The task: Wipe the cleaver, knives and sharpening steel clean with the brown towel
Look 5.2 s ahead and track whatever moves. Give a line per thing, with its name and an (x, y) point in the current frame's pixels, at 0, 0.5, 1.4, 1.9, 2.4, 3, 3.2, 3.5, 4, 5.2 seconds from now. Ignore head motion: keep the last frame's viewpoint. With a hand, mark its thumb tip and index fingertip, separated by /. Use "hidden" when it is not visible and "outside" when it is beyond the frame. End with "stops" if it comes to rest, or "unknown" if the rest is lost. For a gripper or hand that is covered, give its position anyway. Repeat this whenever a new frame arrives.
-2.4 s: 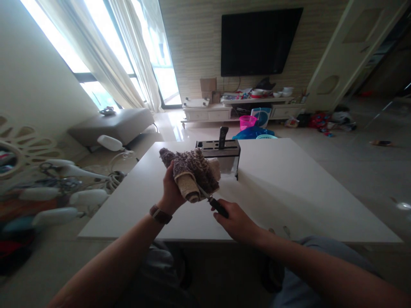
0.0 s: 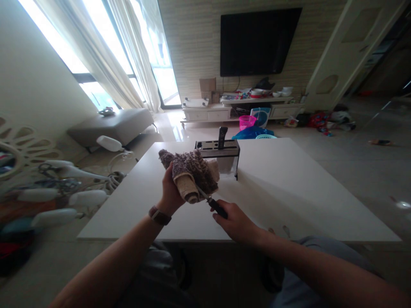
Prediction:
brown towel: (190, 174) (190, 173) (191, 174) (191, 174) (191, 174) (190, 174) (191, 172) (186, 167) (188, 171) (181, 167)
left hand: (175, 161)/(189, 158) (176, 161)/(189, 159) (177, 160)/(190, 159) (180, 162)/(191, 160) (180, 162)/(192, 159) (180, 161)/(192, 159) (182, 160)/(194, 159) (177, 157)/(185, 151) (179, 160)/(190, 157) (171, 157)/(181, 152)

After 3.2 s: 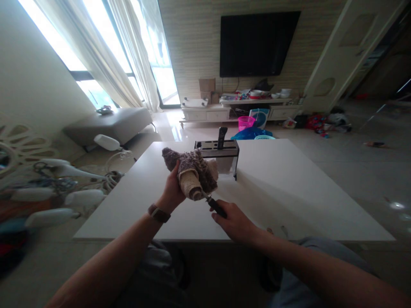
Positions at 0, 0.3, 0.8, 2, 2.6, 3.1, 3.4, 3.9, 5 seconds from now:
brown towel: (191, 172) (185, 167) (188, 170) (181, 167) (185, 170) (183, 170) (183, 170) (185, 170) (178, 165)
left hand: (183, 160)/(194, 158) (177, 156)/(185, 151) (179, 159)/(190, 156) (171, 156)/(181, 151) (174, 158)/(186, 155) (171, 158)/(184, 154) (170, 158)/(184, 155) (173, 158)/(185, 155) (167, 155)/(177, 150)

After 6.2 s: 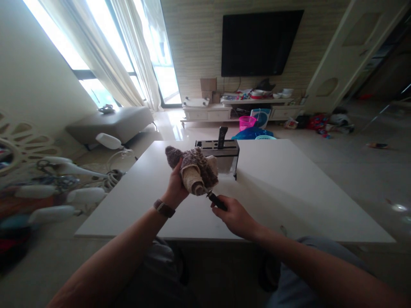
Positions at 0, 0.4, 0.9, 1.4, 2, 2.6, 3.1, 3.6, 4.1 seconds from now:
brown towel: (193, 169) (183, 164) (189, 170) (201, 175) (188, 167) (211, 182) (204, 171) (191, 166) (192, 170)
black-handled sharpening steel: (207, 192) (202, 191) (206, 194) (215, 197) (209, 181) (226, 187) (221, 184) (211, 180) (210, 183)
left hand: (185, 157)/(195, 154) (175, 154)/(183, 149) (180, 159)/(190, 157) (194, 164)/(204, 164) (179, 157)/(189, 153) (215, 177)/(216, 174) (205, 165)/(206, 163) (189, 158)/(195, 157) (190, 163)/(197, 162)
right hand: (213, 208)/(212, 210) (212, 212)/(210, 213) (215, 212)/(212, 213) (214, 203)/(212, 206) (223, 194)/(225, 197) (224, 194)/(221, 193) (221, 191)/(219, 190) (223, 196)/(223, 198) (223, 198)/(223, 200)

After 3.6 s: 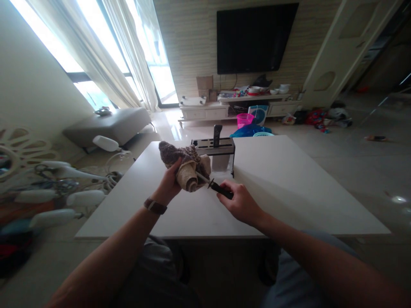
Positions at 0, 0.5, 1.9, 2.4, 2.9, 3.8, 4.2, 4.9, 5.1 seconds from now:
brown towel: (186, 165) (187, 170) (182, 166) (172, 162) (196, 172) (196, 169) (175, 162) (181, 167) (181, 167)
black-handled sharpening steel: (205, 179) (205, 182) (202, 179) (201, 181) (218, 185) (215, 184) (202, 181) (204, 185) (204, 185)
left hand: (183, 157)/(190, 156) (185, 162)/(192, 161) (179, 158)/(184, 156) (166, 154)/(172, 152) (192, 164)/(199, 164) (195, 163)/(198, 162) (172, 155)/(178, 152) (177, 160)/(186, 158) (177, 160)/(186, 158)

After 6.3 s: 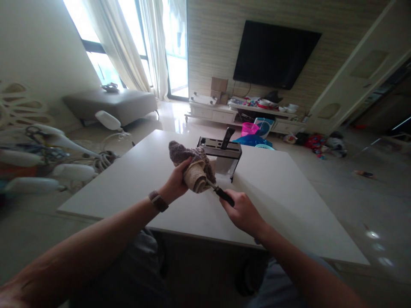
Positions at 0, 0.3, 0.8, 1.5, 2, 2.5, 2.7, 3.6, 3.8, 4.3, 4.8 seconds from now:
brown towel: (193, 166) (206, 177) (187, 160) (189, 162) (195, 168) (206, 176) (205, 173) (194, 164) (209, 177) (205, 169) (185, 155)
black-handled sharpening steel: (212, 186) (222, 195) (207, 183) (208, 184) (212, 185) (222, 192) (220, 190) (212, 181) (223, 186) (219, 182) (209, 177)
left hand: (194, 159)/(201, 160) (209, 171)/(213, 171) (187, 151)/(192, 152) (189, 154)/(194, 155) (197, 161)/(202, 162) (215, 177)/(213, 167) (212, 171)/(209, 160) (196, 159)/(201, 160) (214, 178)/(215, 172) (211, 170)/(207, 159) (187, 152)/(189, 150)
right hand: (220, 199)/(220, 203) (218, 198)/(216, 199) (217, 200)/(215, 202) (219, 201)/(218, 204) (217, 198)/(217, 201) (216, 197)/(216, 201) (214, 194)/(214, 199) (218, 191)/(219, 200) (220, 188)/(219, 196) (220, 186)/(220, 195) (217, 193)/(217, 197)

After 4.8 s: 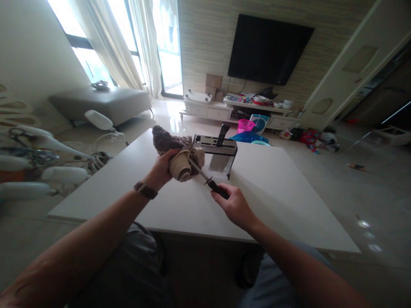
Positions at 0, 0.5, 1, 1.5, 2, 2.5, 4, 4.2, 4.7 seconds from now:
brown towel: (179, 154) (186, 159) (200, 174) (194, 165) (179, 156) (184, 161) (194, 170) (194, 170) (187, 162)
black-handled sharpening steel: (204, 175) (206, 175) (213, 184) (209, 180) (202, 177) (205, 179) (209, 192) (208, 192) (202, 186)
left hand: (181, 150)/(183, 148) (186, 155)/(190, 155) (208, 175)/(206, 167) (200, 163)/(197, 154) (181, 151)/(183, 149) (184, 155)/(187, 155) (194, 162)/(199, 162) (195, 163)/(200, 163) (186, 154)/(189, 152)
right hand: (211, 192)/(212, 195) (216, 188)/(217, 197) (214, 187)/(216, 199) (214, 186)/(214, 196) (211, 192)/(213, 201) (214, 194)/(216, 196) (211, 201)/(210, 203) (209, 201)/(206, 199) (208, 200)/(207, 203)

